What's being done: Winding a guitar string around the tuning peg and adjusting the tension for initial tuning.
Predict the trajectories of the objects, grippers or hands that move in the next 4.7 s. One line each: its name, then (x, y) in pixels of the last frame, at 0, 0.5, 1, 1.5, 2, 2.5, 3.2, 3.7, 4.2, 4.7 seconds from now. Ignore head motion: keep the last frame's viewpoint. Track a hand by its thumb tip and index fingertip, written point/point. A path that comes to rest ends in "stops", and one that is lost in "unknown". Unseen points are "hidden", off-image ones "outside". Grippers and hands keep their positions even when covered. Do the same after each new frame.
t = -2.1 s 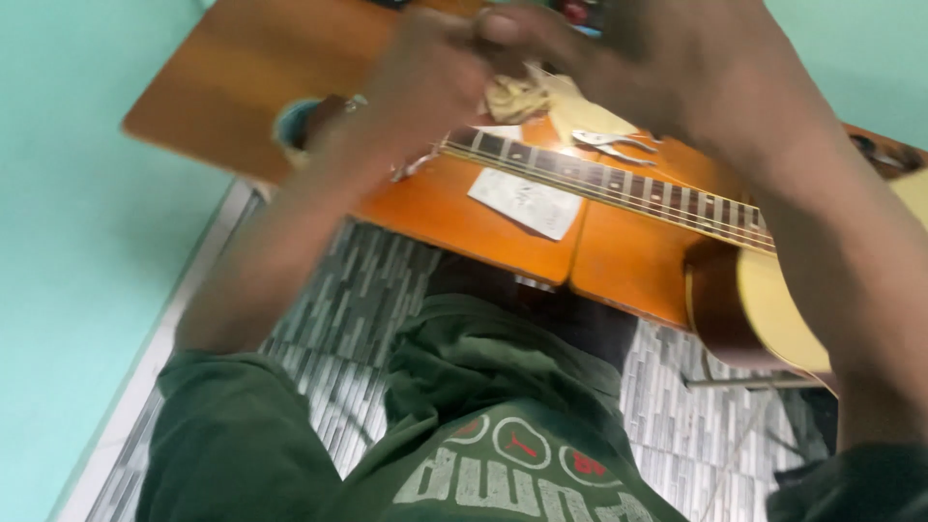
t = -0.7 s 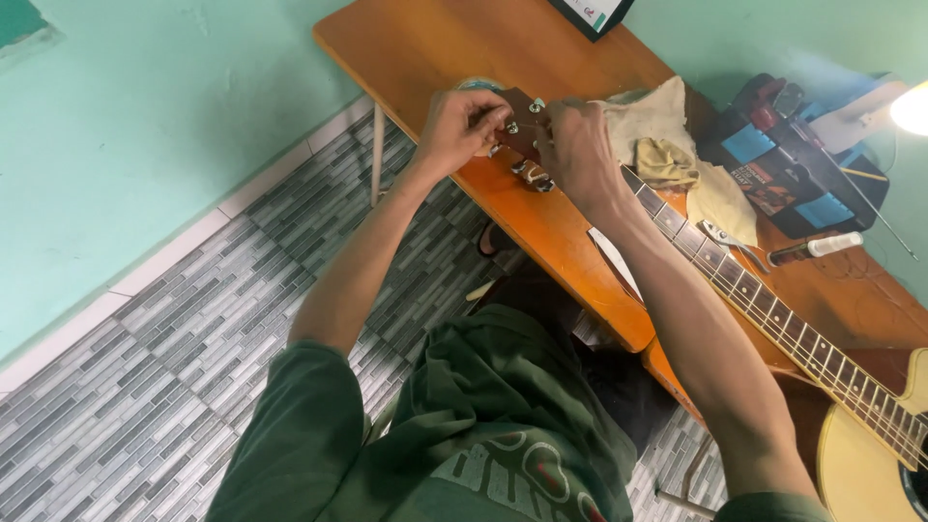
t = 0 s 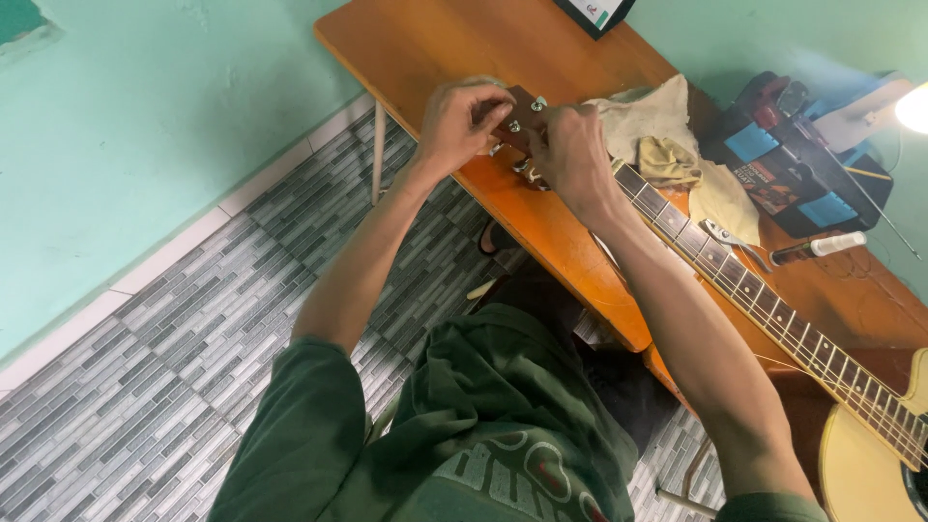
bronze guitar string: (732, 328) (713, 308) (714, 278) (816, 318) (730, 276) (741, 284) (784, 312) (737, 287) (752, 291) (769, 300)
left hand: (508, 112)/(514, 107) (511, 124)/(509, 120) (504, 119)/(502, 116) (516, 119)/(509, 119) (516, 120)/(509, 128) (508, 120)/(505, 123) (513, 119)/(509, 120) (504, 123)/(504, 124) (500, 121)/(500, 115) (518, 148)/(513, 159)
right hand: (545, 134)/(543, 143) (524, 134)/(526, 149) (549, 264)/(550, 246) (820, 247)/(865, 219) (558, 199)/(626, 134) (621, 206)/(639, 166) (598, 185)/(604, 179) (588, 168)/(588, 165) (588, 156)/(587, 159) (602, 151)/(599, 159)

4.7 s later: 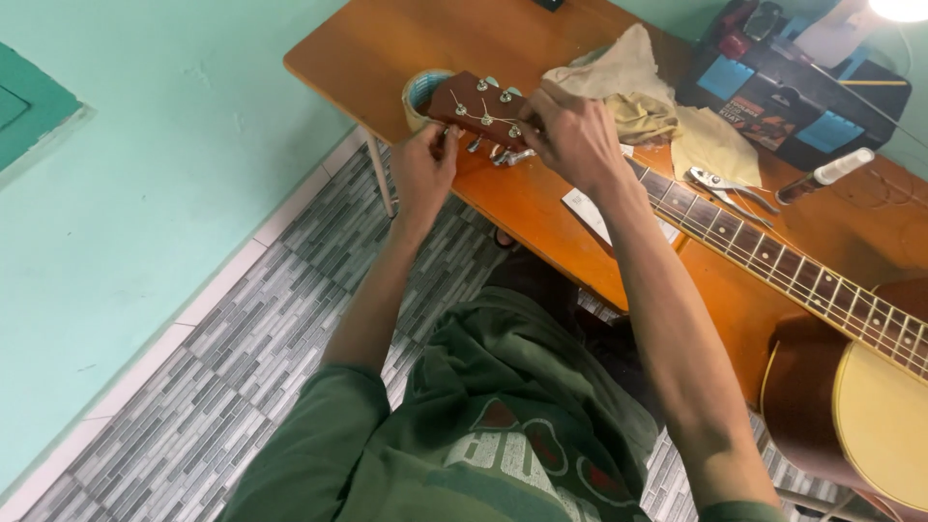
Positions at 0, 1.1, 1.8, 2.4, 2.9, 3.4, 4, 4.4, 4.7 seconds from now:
bronze guitar string: (732, 235) (744, 218) (724, 220) (719, 223) (726, 228) stops
left hand: (457, 129)/(458, 141) (453, 105)/(454, 113) (452, 138)/(449, 153) (450, 134)/(452, 143) (444, 135)/(458, 151) (444, 135)/(449, 146) (449, 132)/(453, 147) (452, 134)/(445, 144) (446, 128)/(458, 142)
right hand: (535, 115)/(532, 123) (489, 118)/(491, 97) (488, 111)/(484, 110) (475, 113)/(483, 111) stops

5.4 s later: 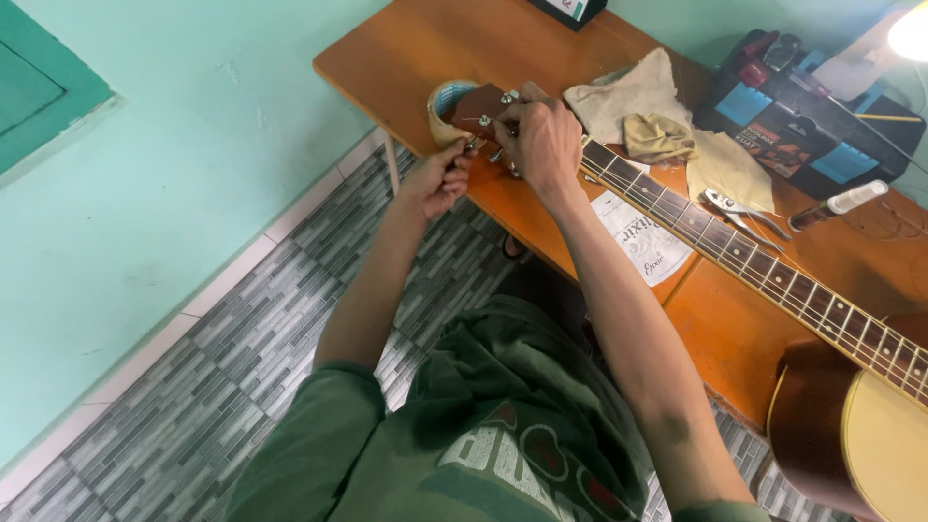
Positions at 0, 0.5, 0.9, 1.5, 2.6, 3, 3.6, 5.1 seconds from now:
right hand: (500, 121)/(504, 122) (499, 123)/(501, 121) (502, 125)/(494, 120) (500, 126)/(496, 121) (498, 124)/(495, 126) (501, 127)/(495, 126) (499, 130)/(492, 124) (516, 150)/(541, 152)

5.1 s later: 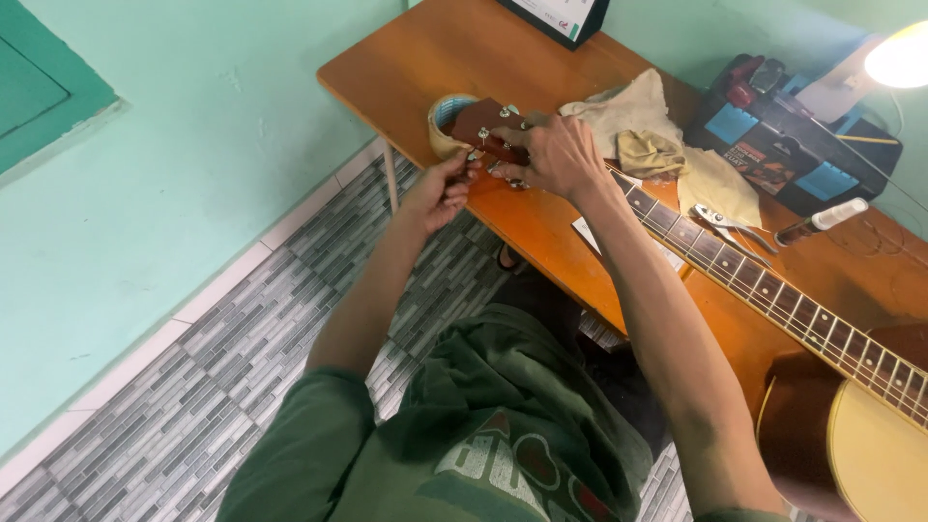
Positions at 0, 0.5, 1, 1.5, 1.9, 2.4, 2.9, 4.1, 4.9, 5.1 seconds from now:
bronze guitar string: (734, 264) (734, 261) (734, 261) (736, 260) (736, 262) (740, 260) (754, 275) stops
left hand: (467, 150)/(476, 169) (474, 150)/(473, 169) (474, 157)/(470, 157) (478, 157)/(465, 161) (477, 157)/(460, 158) (482, 165)/(462, 154) (475, 159)/(472, 170) (462, 148)/(487, 184) (469, 146)/(466, 183) (481, 142)/(482, 129)
right hand: (513, 162)/(538, 164) (518, 163)/(539, 167) (515, 173)/(536, 166) (516, 175)/(527, 161) (505, 174)/(511, 149) (519, 167)/(534, 157) (500, 176)/(506, 139) (501, 171)/(507, 148) (496, 176)/(501, 141) (496, 176)/(501, 141)

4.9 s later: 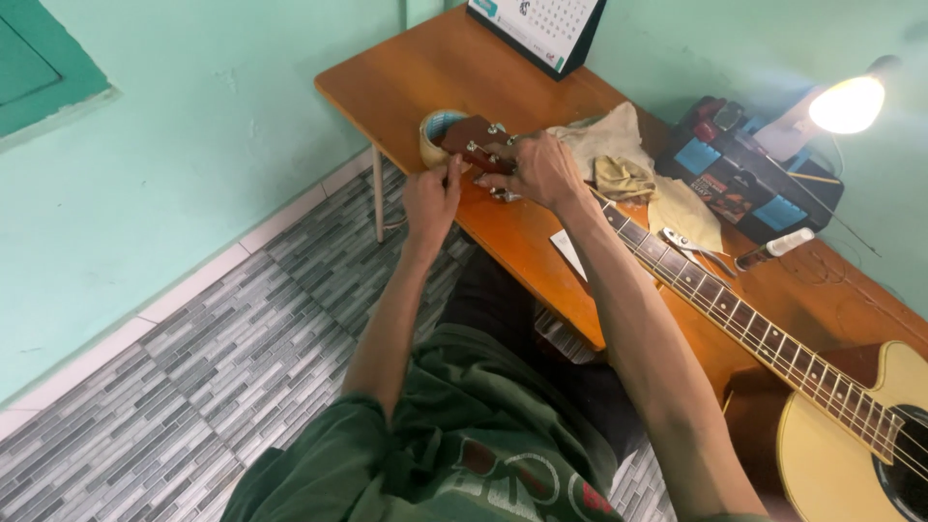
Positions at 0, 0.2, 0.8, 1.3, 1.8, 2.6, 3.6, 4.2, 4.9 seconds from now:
left hand: (459, 152)/(453, 187) (470, 148)/(472, 136) (481, 141)/(476, 142) (437, 129)/(444, 125) (462, 165)/(454, 162) (466, 167)/(454, 173) (454, 162)/(465, 178) (453, 161)/(463, 183) (461, 155)/(457, 182)
right hand: (482, 183)/(489, 151) (482, 183)/(488, 151) (482, 177)/(490, 152) (489, 178)/(493, 157) (488, 180)/(509, 169) (493, 173)/(489, 148) stops

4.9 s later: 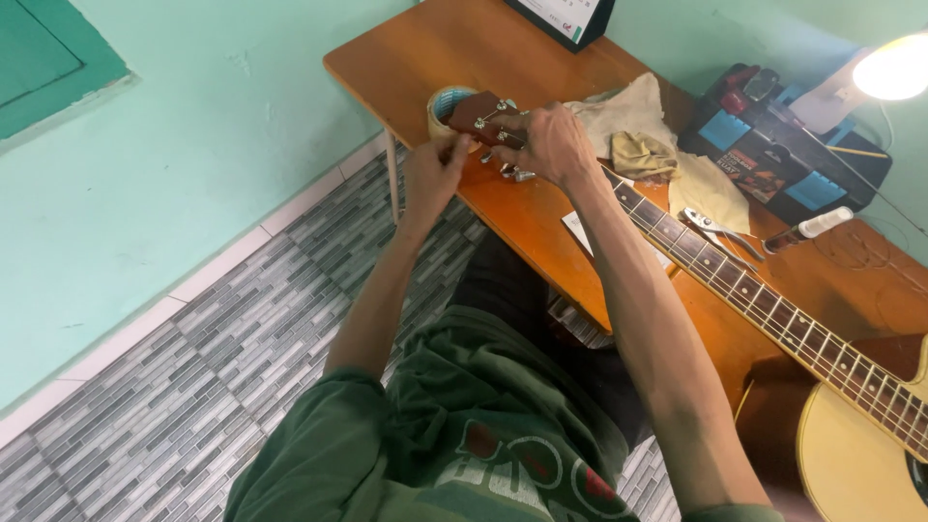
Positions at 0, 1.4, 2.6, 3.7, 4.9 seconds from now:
right hand: (499, 151)/(496, 124) (500, 149)/(495, 122) (498, 149)/(496, 123) (512, 130)/(494, 127) (529, 132)/(493, 120)

